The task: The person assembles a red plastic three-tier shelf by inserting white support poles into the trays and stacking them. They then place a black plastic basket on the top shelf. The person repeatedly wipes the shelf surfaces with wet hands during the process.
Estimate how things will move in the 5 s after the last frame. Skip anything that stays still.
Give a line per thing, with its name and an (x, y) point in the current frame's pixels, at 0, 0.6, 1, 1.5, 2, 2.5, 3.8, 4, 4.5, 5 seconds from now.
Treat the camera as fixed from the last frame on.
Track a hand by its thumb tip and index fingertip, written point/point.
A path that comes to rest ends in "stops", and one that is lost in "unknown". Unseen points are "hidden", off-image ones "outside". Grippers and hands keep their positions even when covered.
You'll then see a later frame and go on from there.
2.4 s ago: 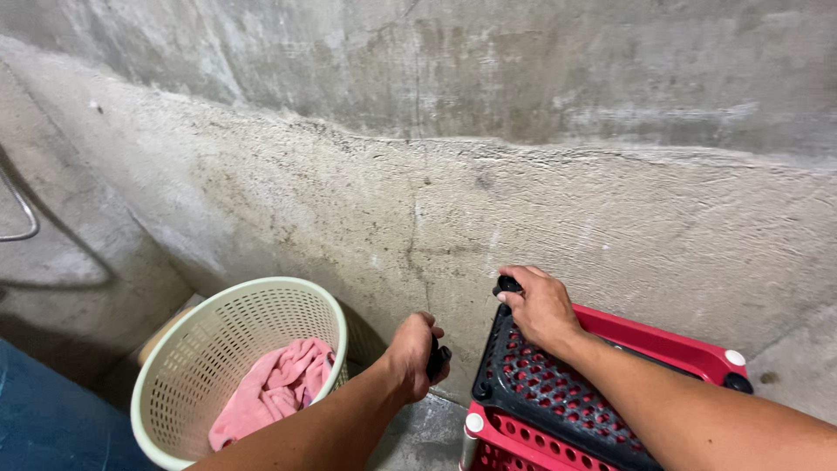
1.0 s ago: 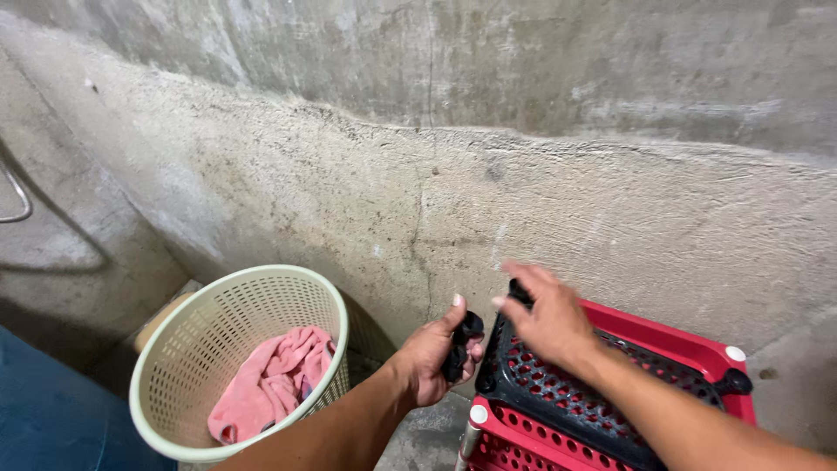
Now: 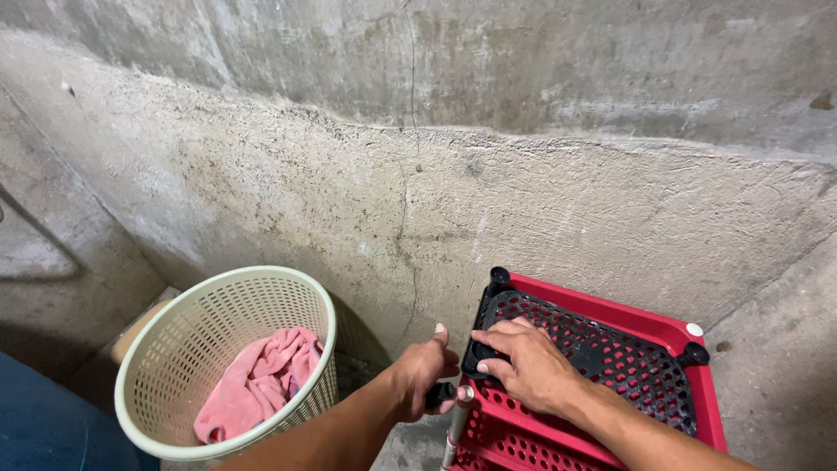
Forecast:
black perforated plastic tray: (586, 360) (586, 360) (586, 360) (586, 360) (604, 384) (606, 377) (621, 368) (621, 362) (636, 351) (635, 352)
black round plastic foot: (498, 276) (498, 276) (498, 276) (498, 276) (498, 276) (498, 276) (514, 270) (516, 263) hidden hidden
black round plastic foot: (484, 351) (478, 365) (478, 365) (478, 365) (478, 365) (478, 365) (483, 349) (484, 337) (491, 286) hidden
black round plastic foot: (441, 392) (438, 371) (500, 371) (607, 373) (744, 452) (731, 466) (753, 467) (757, 461) (786, 388) hidden
left hand: (439, 329)/(460, 363) (406, 301)/(442, 327) (448, 256)/(508, 277) (593, 283)/(629, 336) (573, 418)/(575, 382) (556, 432)/(569, 384) (544, 439)/(588, 358) (550, 393)/(599, 350) (558, 348)/(588, 318) (583, 276)/(592, 271)
right hand: (483, 369)/(474, 336) (468, 378)/(470, 321) (503, 354)/(493, 304) (608, 400)/(626, 350) (741, 467)/(748, 430) outside/(732, 442) (629, 455)/(662, 374) (636, 450)/(657, 372) (710, 387)/(687, 363) (693, 335)/(672, 323)

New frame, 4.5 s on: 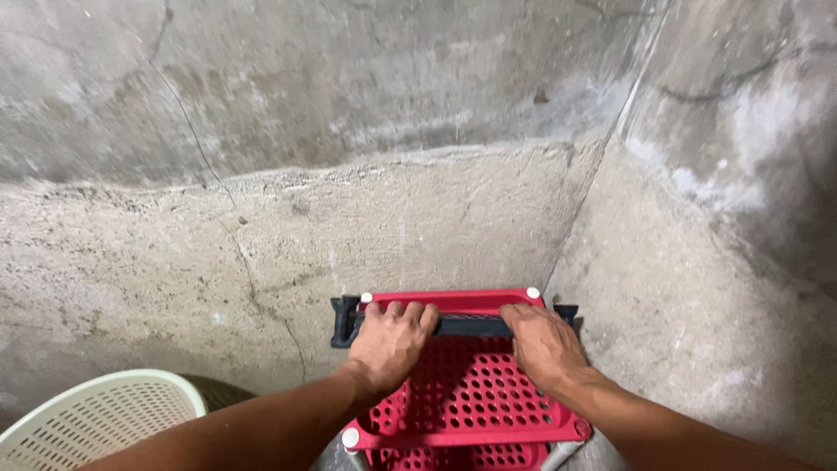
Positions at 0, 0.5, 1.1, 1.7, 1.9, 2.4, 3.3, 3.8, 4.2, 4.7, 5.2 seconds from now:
black perforated plastic tray: (458, 323) (452, 326) (444, 340) (450, 350) (446, 351) (434, 353) (407, 357) (407, 357) (407, 357) (407, 357) hidden
left hand: (408, 342)/(427, 308) (410, 273)/(419, 267) (413, 300)/(411, 296) (425, 344)/(415, 294) (421, 356)/(409, 306) (352, 359)/(343, 343) (373, 348)/(327, 286) (254, 267)/(201, 229) outside/(60, 222) outside unknown
right hand: (526, 332)/(510, 319) (502, 295)/(491, 291) (485, 312)/(472, 305) (494, 311)/(483, 292) (489, 314)/(481, 288) (499, 355)/(511, 324) (416, 338)/(440, 271) (403, 255)/(425, 197) (396, 190)/(296, 164) (15, 279)/outside unknown

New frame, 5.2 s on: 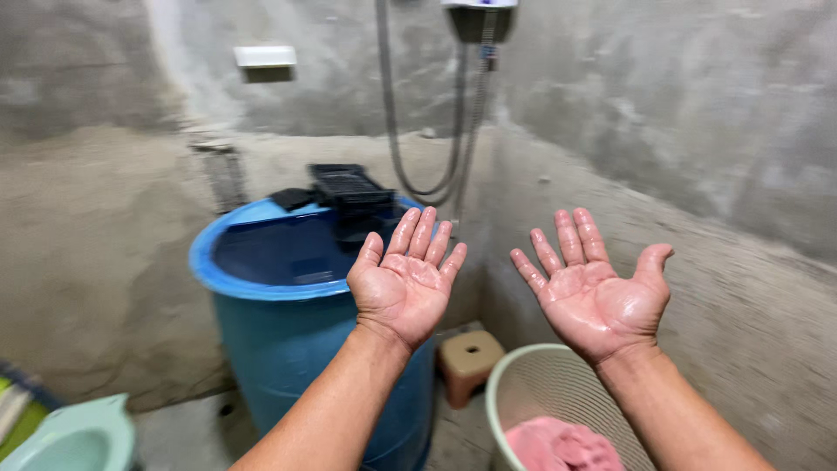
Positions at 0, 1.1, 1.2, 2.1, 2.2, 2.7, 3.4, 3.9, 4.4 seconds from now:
left hand: (375, 232)/(418, 206) (255, 175)/(284, 162) (253, 174)/(282, 163) (166, 151)/(208, 138) (151, 153)/(195, 142) (121, 159)/(173, 146) (192, 154)/(233, 146) (210, 129)/(242, 129) (259, 173)/(271, 144)
right hand: (680, 241)/(573, 206) (433, 145)/(382, 142) (426, 143)/(375, 139) (331, 133)/(292, 122) (316, 132)/(279, 119) (280, 138)/(245, 127) (330, 142)/(301, 138) (294, 119)/(291, 128) (255, 161)/(278, 135)

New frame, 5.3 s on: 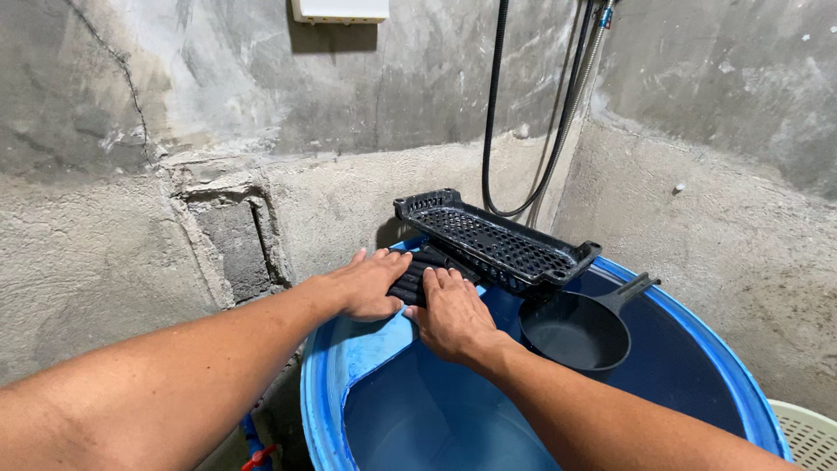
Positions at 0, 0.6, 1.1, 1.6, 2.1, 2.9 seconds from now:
bunch of short black tubes: (416, 276) (411, 277) (409, 280) (406, 279) (407, 294) (407, 294)
left hand: (401, 306)/(407, 253) (398, 309)/(399, 277) (397, 315)/(395, 296) (394, 316)/(388, 299) (390, 324)/(383, 259) (784, 391)/(806, 312)
right hand: (406, 311)/(428, 275) (414, 315)/(422, 296) (416, 319)/(422, 301) (418, 323)/(415, 304) (433, 314)/(437, 296) outside

